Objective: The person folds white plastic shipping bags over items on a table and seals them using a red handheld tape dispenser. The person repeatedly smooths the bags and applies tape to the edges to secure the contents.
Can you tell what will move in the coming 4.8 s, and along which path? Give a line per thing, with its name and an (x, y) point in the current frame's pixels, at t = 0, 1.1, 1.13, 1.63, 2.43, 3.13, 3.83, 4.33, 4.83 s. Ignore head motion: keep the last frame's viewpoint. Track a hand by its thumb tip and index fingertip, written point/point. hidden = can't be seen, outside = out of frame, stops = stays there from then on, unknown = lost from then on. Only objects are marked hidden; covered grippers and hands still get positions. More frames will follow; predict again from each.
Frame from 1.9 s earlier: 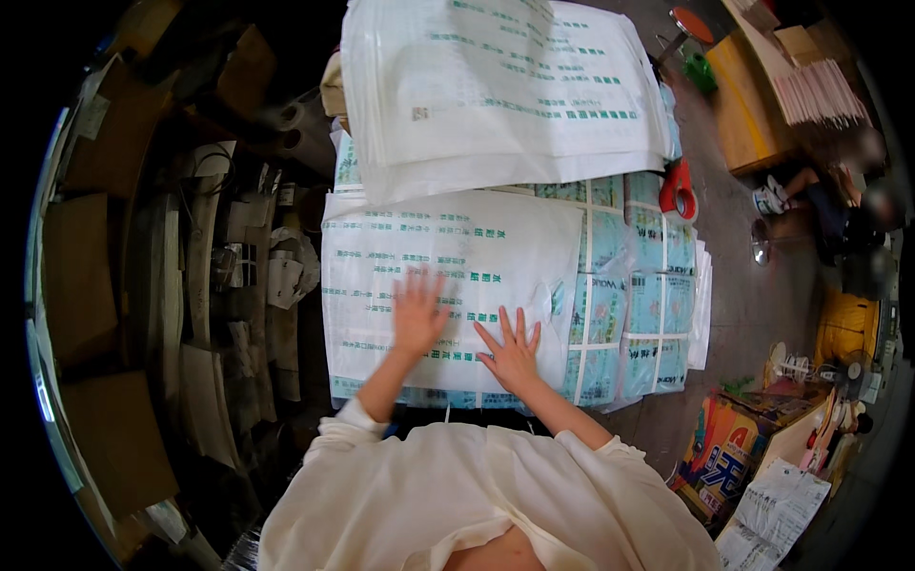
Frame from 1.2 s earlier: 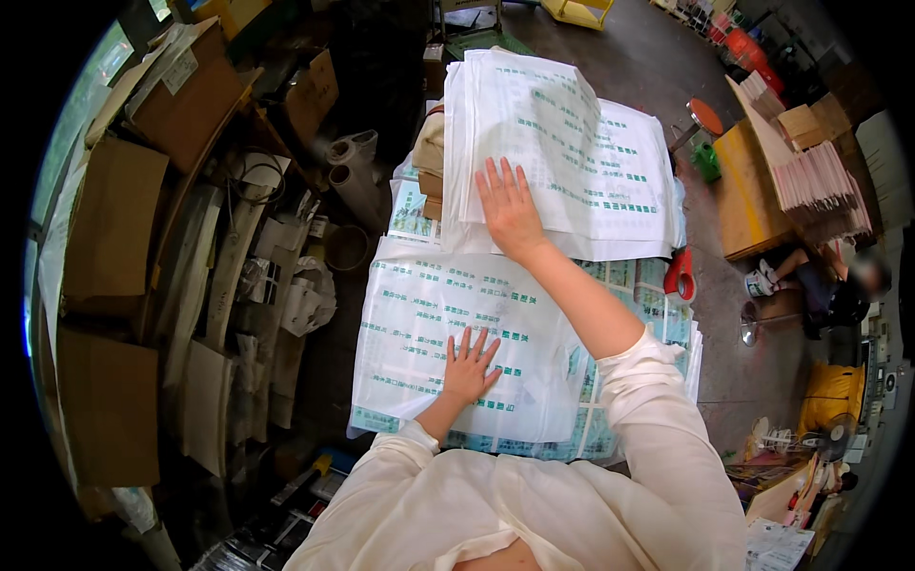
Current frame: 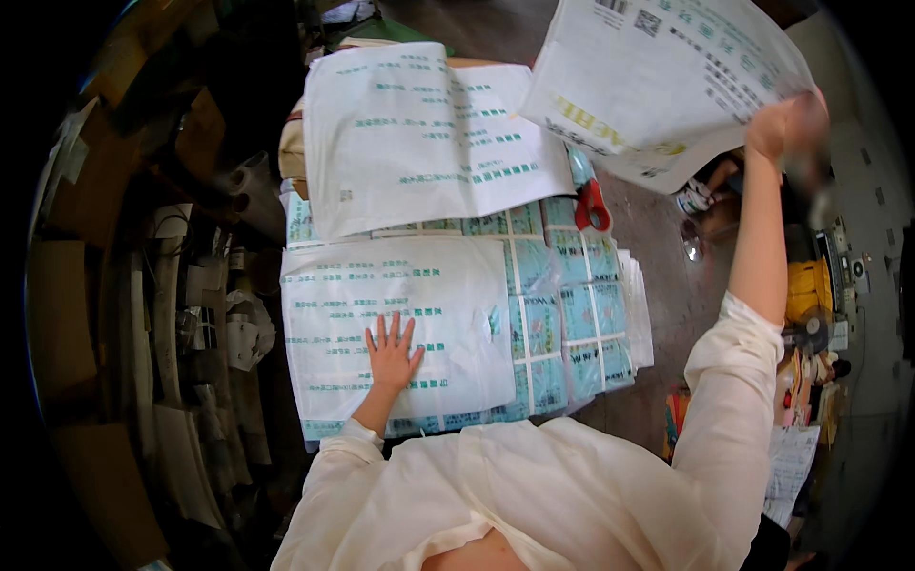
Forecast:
white plastic bag with green print: (665, 79) (543, 327) (543, 327) (542, 327) (544, 331) (547, 328) (548, 326) (557, 324) (547, 322)
left hand: (421, 349)/(410, 320) (452, 297)/(444, 307) (453, 299)/(443, 308) (459, 294)/(449, 282) (465, 319)/(465, 294) (464, 315)/(465, 289) (460, 342)/(464, 316) stops
right hand: (798, 92)/(806, 86) (476, 421)/(465, 401) (475, 424)/(465, 402) (515, 372)/(526, 348) (530, 374)/(540, 351) (491, 373)/(503, 340) (481, 362)/(487, 360) (510, 353)/(508, 353) (482, 341)/(483, 324)

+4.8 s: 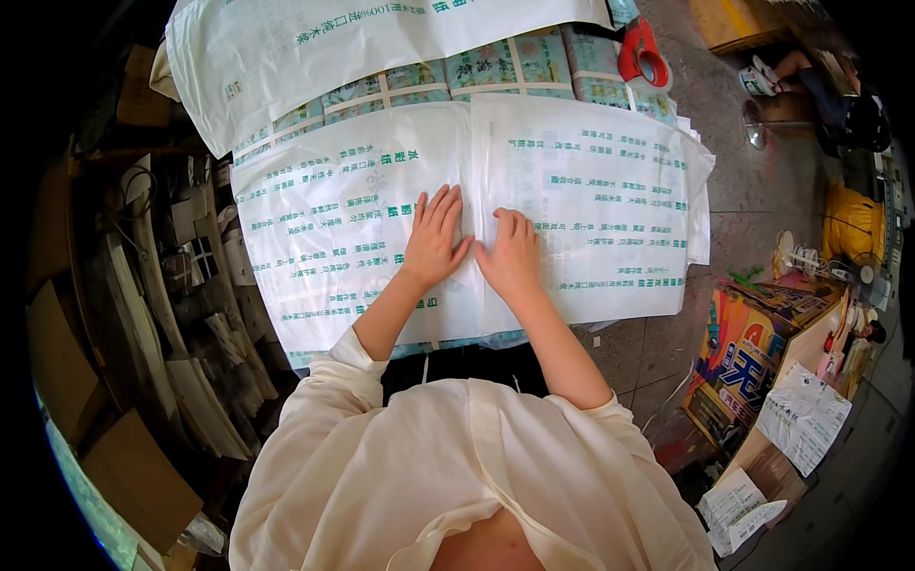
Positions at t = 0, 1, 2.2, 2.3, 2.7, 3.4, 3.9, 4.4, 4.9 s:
white plastic bag with green print: (372, 228) (372, 228) (372, 228) (372, 228) (372, 228) (364, 211) (359, 200) (355, 205) (356, 210)
white plastic bag with green print: (589, 207) (618, 205) (577, 216) (575, 218) (582, 215) (582, 204) (583, 197) stops
left hand: (467, 236)/(461, 196) (473, 240)/(473, 198) (464, 154)/(445, 143) (465, 139)/(445, 127) (475, 135)/(467, 98) unknown
right hand: (494, 238)/(495, 214) (520, 205)/(525, 204) (469, 266)/(478, 225) (465, 270)/(479, 229) (472, 268)/(487, 228) unknown

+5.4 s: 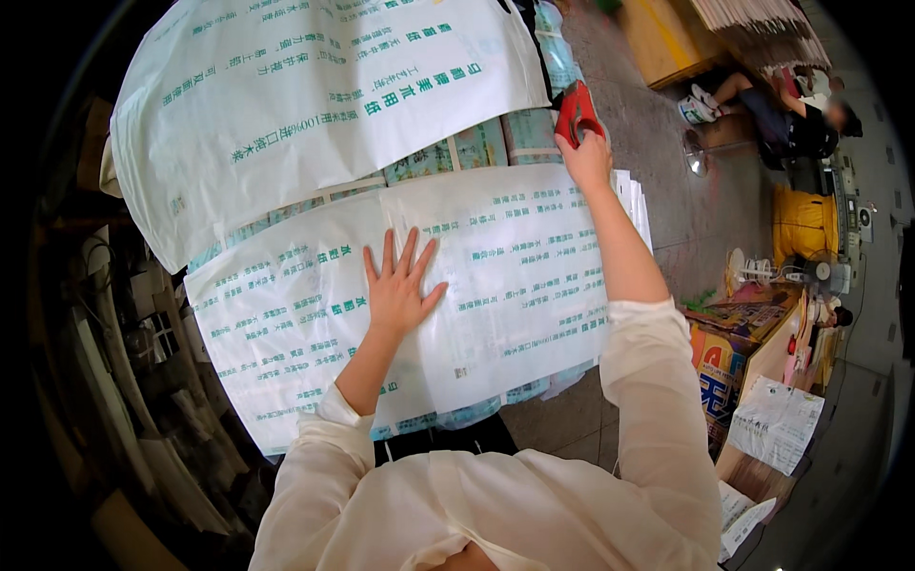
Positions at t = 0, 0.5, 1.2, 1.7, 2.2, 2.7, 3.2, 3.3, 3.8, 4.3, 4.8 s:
white plastic bag with green print: (315, 307) (315, 307) (315, 307) (315, 307) (315, 307) (315, 307) (315, 307) (315, 307) (313, 314) (313, 317) (311, 327)
red handheld tape dispenser: (579, 117) (611, 133) (421, 234) (401, 237) (403, 228) (400, 227) (390, 237) (389, 240) (393, 255) (392, 256) (396, 270)
left hand: (441, 283)/(432, 242) (443, 283)/(436, 247) (450, 283)/(437, 244) (453, 282)/(436, 238) (454, 283)/(438, 245) (456, 356)/(442, 309) (346, 185)/(347, 173) (355, 160)/(354, 149) (358, 174)/(360, 169) (380, 186)/(382, 185) (384, 213)/(383, 212)
right hand: (562, 137)/(580, 136) (615, 150)/(602, 154) (454, 205)/(432, 208) (423, 201)/(409, 211) (412, 187)/(399, 201) (408, 192)/(392, 201) (406, 232)/(396, 245) (405, 242)/(396, 253) (407, 278)/(402, 284) (402, 277)/(398, 283) (400, 283)/(396, 285)

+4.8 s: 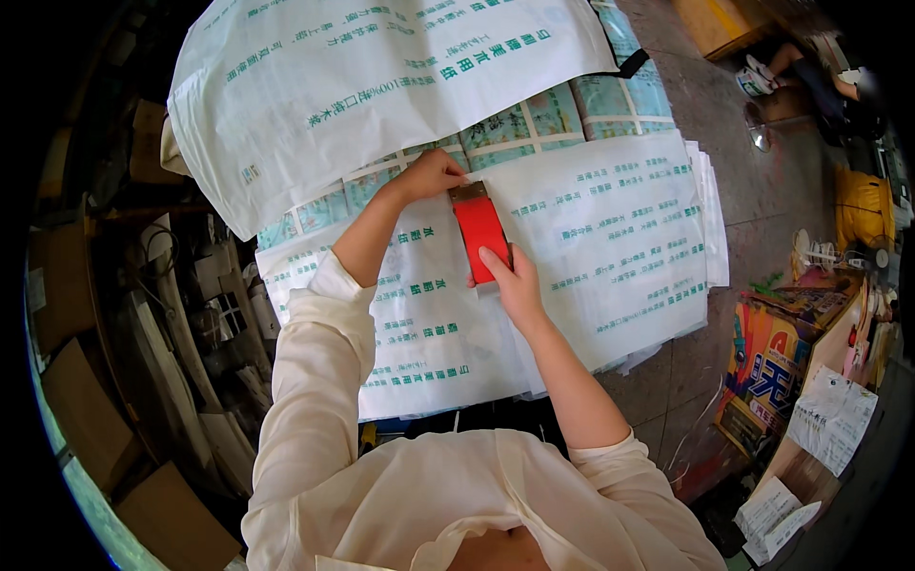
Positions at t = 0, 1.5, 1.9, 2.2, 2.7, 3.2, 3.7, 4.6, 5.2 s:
white plastic bag with green print: (600, 257) (603, 238) (603, 236) (603, 233) (596, 223) (600, 207) (600, 226) (598, 242) (599, 250)
red handheld tape dispenser: (482, 236) (511, 333) (516, 338) (551, 396) (565, 393) (568, 381) (545, 393) (531, 387) (532, 420)
left hand: (463, 182)/(461, 181) (495, 193)/(474, 152) unknown
right hand: (485, 249)/(480, 251) (516, 341)/(510, 343) (522, 352)/(514, 352) (563, 409)/(551, 407) (590, 387)/(571, 393) (593, 372)/(574, 377) (556, 384)/(549, 392) (537, 383)/(528, 393) (538, 427)/(534, 435)

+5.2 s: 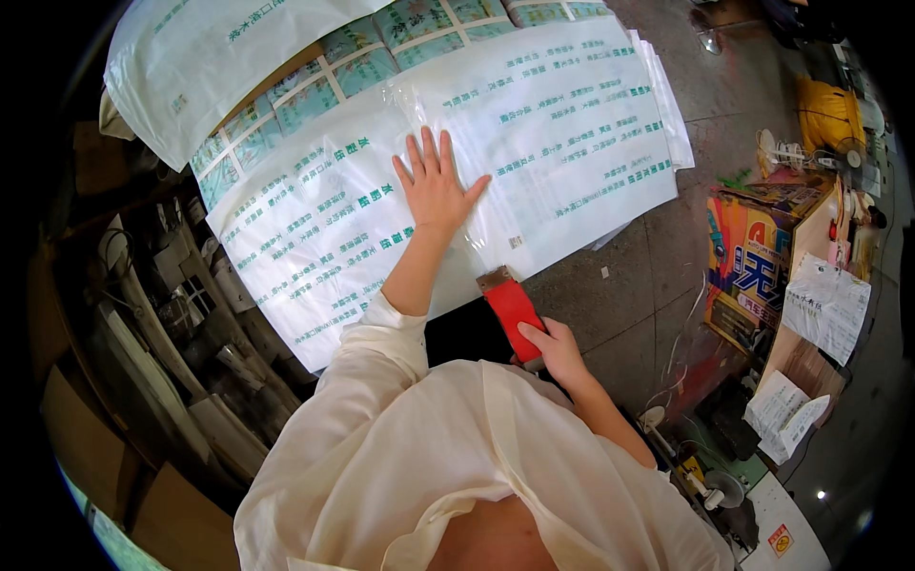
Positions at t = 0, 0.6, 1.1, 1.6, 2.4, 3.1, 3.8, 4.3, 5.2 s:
white plastic bag with green print: (329, 228) (330, 226) (338, 230) hidden hidden (355, 234) (349, 244) (352, 248) (353, 252)
white plastic bag with green print: (550, 136) (551, 138) (556, 149) hidden hidden (559, 114) (564, 139) stops
red handheld tape dispenser: (513, 314) (523, 325) (526, 330) (538, 329) (622, 29) outside stops
right hand: (522, 324)/(520, 335) (531, 338)/(527, 344) (531, 333)/(526, 343) (536, 323)/(542, 329) (605, 63)/(619, 42) (518, 214)/(496, 200) (508, 275)/(486, 253) (501, 297)/(488, 283) (494, 284)/(493, 272)

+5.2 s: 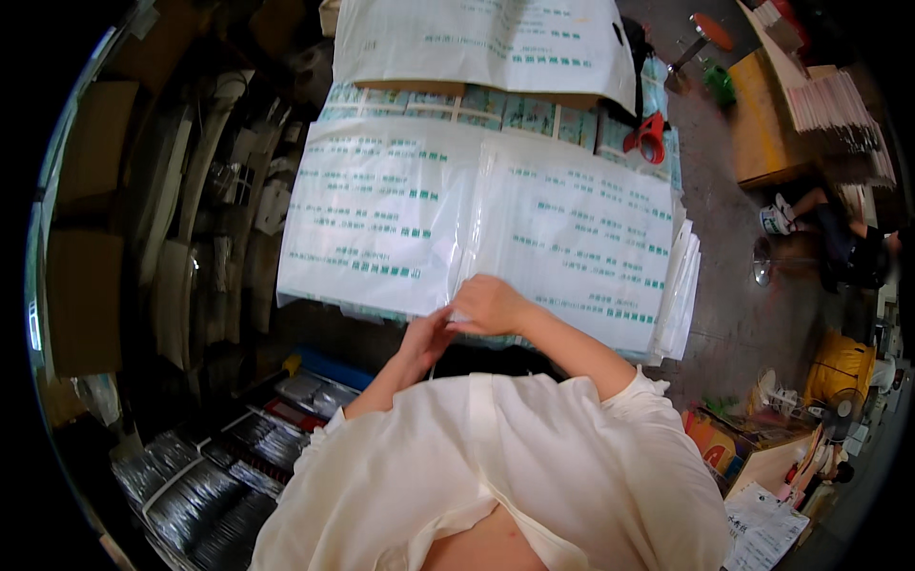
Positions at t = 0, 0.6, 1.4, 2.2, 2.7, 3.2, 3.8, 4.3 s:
white plastic bag with green print: (386, 211) (386, 213) (367, 188) (423, 191) (409, 198) hidden hidden hidden
white plastic bag with green print: (575, 240) (556, 249) (601, 234) (680, 223) (687, 213) (387, 166) (420, 200) (407, 198)
left hand: (446, 308)/(451, 307) (447, 316)/(450, 311) (600, 415)/(606, 408) (691, 337)/(683, 273) (624, 358)/(617, 343) (243, 238)/(252, 237) (283, 205)/(284, 203) (291, 201)/(300, 206)
right hand: (459, 303)/(464, 293) (488, 145)/(498, 141) (760, 174)/(769, 162) (804, 143)/(807, 142) (809, 55)/(789, 44) (537, 168)/(544, 122) (525, 240)/(558, 233) (498, 246)/(515, 239)

